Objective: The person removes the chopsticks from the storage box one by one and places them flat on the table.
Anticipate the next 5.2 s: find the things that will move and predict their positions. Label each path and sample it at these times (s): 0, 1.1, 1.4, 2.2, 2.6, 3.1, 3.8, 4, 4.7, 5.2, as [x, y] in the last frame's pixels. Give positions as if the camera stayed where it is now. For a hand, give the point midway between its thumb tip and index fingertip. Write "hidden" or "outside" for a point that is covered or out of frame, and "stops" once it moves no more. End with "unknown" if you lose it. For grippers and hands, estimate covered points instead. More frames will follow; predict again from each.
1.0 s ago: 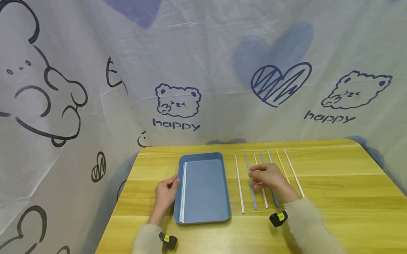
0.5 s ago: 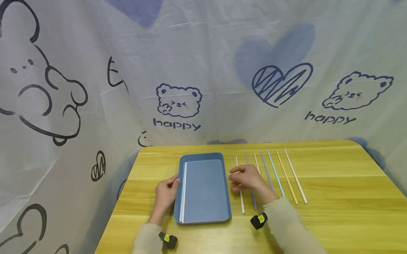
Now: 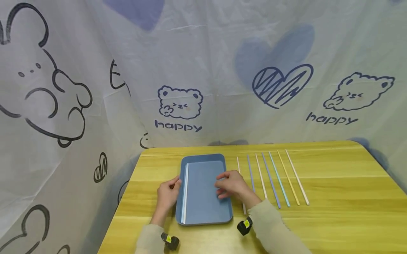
white chopstick: [186, 193] [186, 193] [186, 193] [186, 192] [189, 191] [193, 191] [202, 186] [205, 182] [228, 171] [251, 168]
right hand: [213, 180] [190, 196] [188, 198] [185, 199] [189, 199] [192, 200] [201, 194] [205, 190] [226, 179] [248, 174]

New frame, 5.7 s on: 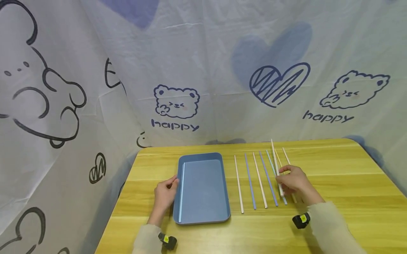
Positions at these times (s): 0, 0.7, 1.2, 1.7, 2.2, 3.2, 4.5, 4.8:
white chopstick: [277, 168] [300, 171] stops
right hand: [272, 173] [296, 176] [300, 177] [300, 178] [279, 171] [217, 175] [182, 197] [181, 198]

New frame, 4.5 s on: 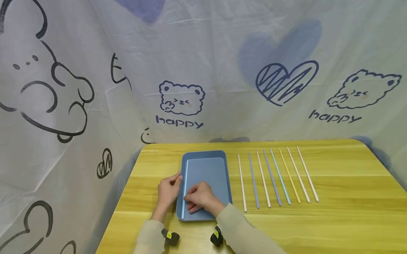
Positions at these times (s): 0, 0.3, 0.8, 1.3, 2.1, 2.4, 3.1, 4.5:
light blue chopstick: [185, 188] [185, 189] [186, 189] [189, 189] [204, 176] [213, 171] [241, 162] [311, 168]
right hand: [186, 194] [184, 195] [186, 195] [189, 197] [203, 184] [212, 179] [239, 169] [308, 173]

